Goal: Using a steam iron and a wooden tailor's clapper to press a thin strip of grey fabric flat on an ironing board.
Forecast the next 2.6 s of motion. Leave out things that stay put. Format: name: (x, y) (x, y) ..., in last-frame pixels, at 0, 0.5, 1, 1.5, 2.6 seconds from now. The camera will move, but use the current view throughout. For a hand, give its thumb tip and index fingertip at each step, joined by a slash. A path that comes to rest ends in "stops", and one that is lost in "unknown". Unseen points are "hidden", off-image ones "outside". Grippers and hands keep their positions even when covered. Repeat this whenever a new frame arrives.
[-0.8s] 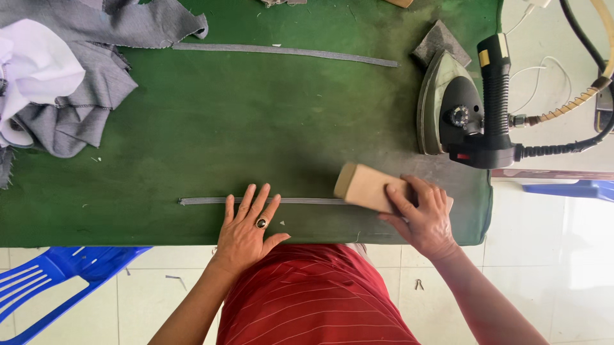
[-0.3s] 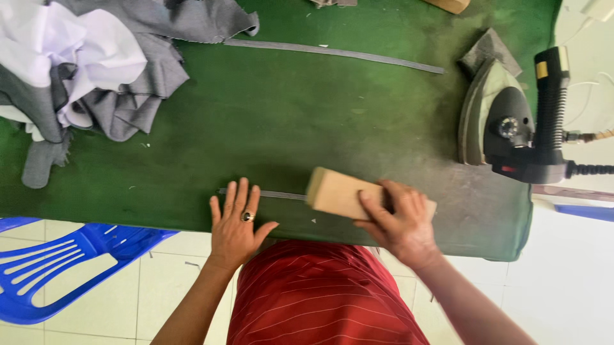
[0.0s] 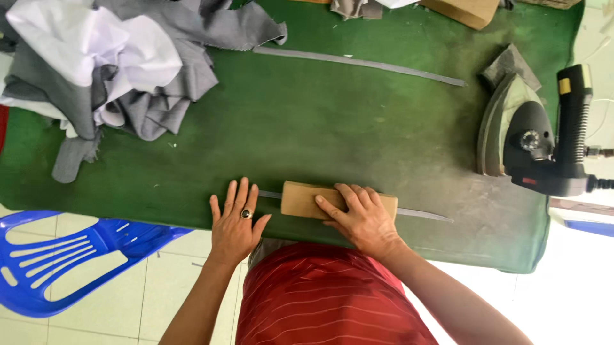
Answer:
wooden tailor's clapper: (339, 204) (268, 192) (344, 148) stops
thin grey fabric strip: (361, 62) (361, 62) (361, 62) (366, 171) (397, 233)
thin grey fabric strip: (276, 196) (276, 196) (276, 196) (276, 196) (345, 210)
left hand: (270, 216)/(257, 186) (203, 201)/(175, 171) (296, 206)/(299, 193) (373, 177)/(367, 184) (389, 236)/(385, 229)
right hand: (325, 219)/(318, 199) (259, 208)/(245, 185) (395, 78)/(408, 54) (374, 200)/(372, 189) (424, 258)/(428, 261)

